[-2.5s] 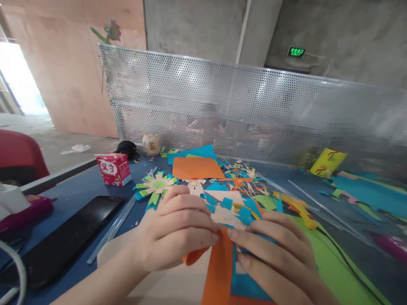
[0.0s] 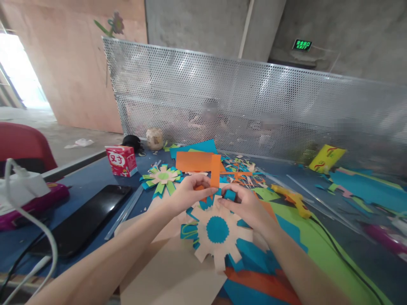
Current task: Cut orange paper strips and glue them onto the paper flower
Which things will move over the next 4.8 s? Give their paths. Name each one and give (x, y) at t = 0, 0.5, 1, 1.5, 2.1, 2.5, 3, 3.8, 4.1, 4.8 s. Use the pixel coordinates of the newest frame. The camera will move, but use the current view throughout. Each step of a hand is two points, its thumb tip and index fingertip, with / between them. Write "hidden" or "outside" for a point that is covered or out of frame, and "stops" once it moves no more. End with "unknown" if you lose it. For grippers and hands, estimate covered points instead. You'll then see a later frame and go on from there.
beige and blue paper flower with orange petals: (218, 228) (232, 190) (221, 187) (215, 175) (216, 173) (215, 174) (213, 173) (211, 170) stops
yellow hot glue gun: (293, 199) (293, 199) (293, 199) (293, 199) (293, 199) (293, 199) (293, 199) hidden hidden (284, 192)
left hand: (220, 190)/(212, 192) (196, 166)/(195, 170) (213, 185)/(214, 194) (212, 184)/(205, 182) (210, 184)/(202, 181) (218, 188)/(214, 181) (214, 183)/(210, 183) (212, 183)/(203, 175) (208, 173)/(204, 175) (208, 175)/(205, 178)
right hand: (218, 197)/(218, 193) (244, 182)/(245, 179) (232, 219)/(222, 215) (224, 217)/(217, 216) (216, 204)/(227, 200) (215, 205)/(229, 193) (213, 207)/(230, 192) (269, 173)/(282, 174) unknown

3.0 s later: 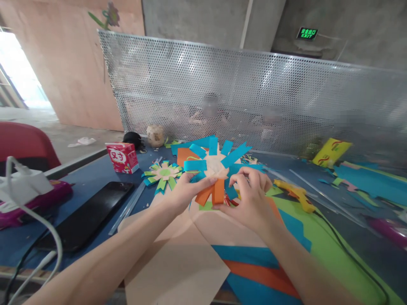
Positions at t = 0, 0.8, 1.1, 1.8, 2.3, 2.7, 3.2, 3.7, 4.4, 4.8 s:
beige and blue paper flower with orange petals: (214, 168) (212, 166) (211, 163) (212, 163) (210, 167) (209, 166) stops
yellow hot glue gun: (296, 194) hidden hidden (287, 187) (277, 155) (245, 165) stops
left hand: (216, 179)/(211, 178) (213, 179)/(204, 171) (209, 168)/(205, 171) (209, 170)/(206, 173) (207, 171)/(204, 175) (206, 170)/(202, 177) stops
right hand: (215, 202)/(232, 187) (272, 167)/(285, 168) unknown

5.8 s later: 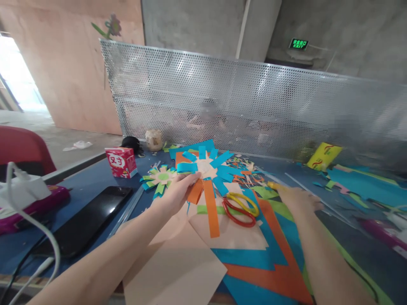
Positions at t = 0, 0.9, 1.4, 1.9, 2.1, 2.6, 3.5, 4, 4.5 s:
beige and blue paper flower with orange petals: (205, 169) (215, 176) (227, 180) (229, 185) (225, 182) (228, 178) (228, 179) (228, 179) (228, 188)
yellow hot glue gun: (277, 187) (290, 194) stops
left hand: (202, 173)/(198, 179) (210, 176)/(212, 183) (168, 154)/(175, 154) (231, 198)/(245, 161) (222, 202)/(229, 155) (211, 193)/(222, 164) (218, 210)/(231, 185) (220, 212)/(232, 189) (217, 216)/(229, 190)
right hand: (279, 184)/(292, 184) (232, 189)/(225, 178) (239, 181)/(247, 194) (237, 189)/(230, 184) (242, 189)/(233, 182) (243, 188)/(235, 183) (242, 190)/(237, 183) (243, 189)/(238, 183) (244, 193)/(233, 186)

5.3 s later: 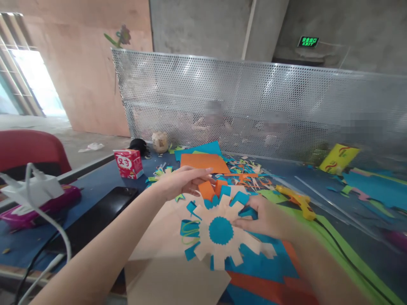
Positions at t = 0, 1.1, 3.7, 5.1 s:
beige and blue paper flower with orange petals: (221, 230) (222, 231) (232, 186) (225, 244)
left hand: (211, 170)/(215, 183) (222, 180)/(220, 188) unknown
right hand: (236, 221)/(235, 223) (236, 220)/(235, 222) (254, 194)/(252, 197) (235, 227)/(241, 230)

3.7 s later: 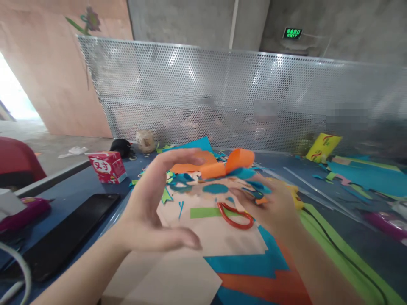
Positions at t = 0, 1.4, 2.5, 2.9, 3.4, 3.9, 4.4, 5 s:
beige and blue paper flower with orange petals: (218, 185) (211, 249) (212, 244) (218, 192) (220, 184) (218, 183) stops
right hand: (239, 192)/(238, 195) (223, 228)/(229, 230) (224, 227)/(228, 229) (233, 197)/(224, 189) (236, 196)/(231, 193) (233, 199)/(230, 194) (235, 198)/(229, 194) (231, 196)/(225, 193)

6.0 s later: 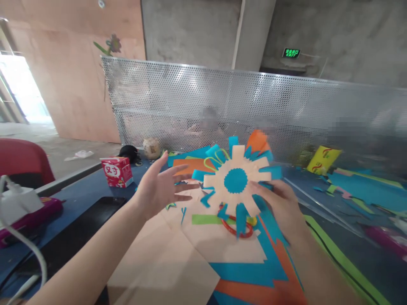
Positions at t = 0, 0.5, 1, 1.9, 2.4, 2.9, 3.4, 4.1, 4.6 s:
beige and blue paper flower with orange petals: (236, 180) (210, 246) (210, 251) (211, 249) (211, 249) (210, 251) (212, 248) (212, 243) (211, 241)
left hand: (176, 157)/(195, 166) (195, 175)/(208, 183) (207, 193)/(210, 188) (209, 194)/(209, 194) (207, 187)/(212, 191) (207, 197)/(211, 194) (209, 190)/(213, 195) (212, 198)/(215, 191) (214, 210)/(213, 186)
right hand: (248, 186)/(246, 186) (224, 229)/(222, 227) (223, 234)/(221, 234) (222, 232)/(222, 232) (222, 232)/(221, 232) (222, 234)/(222, 235) (222, 231)/(220, 231) (223, 227)/(220, 225) (223, 225)/(221, 224)

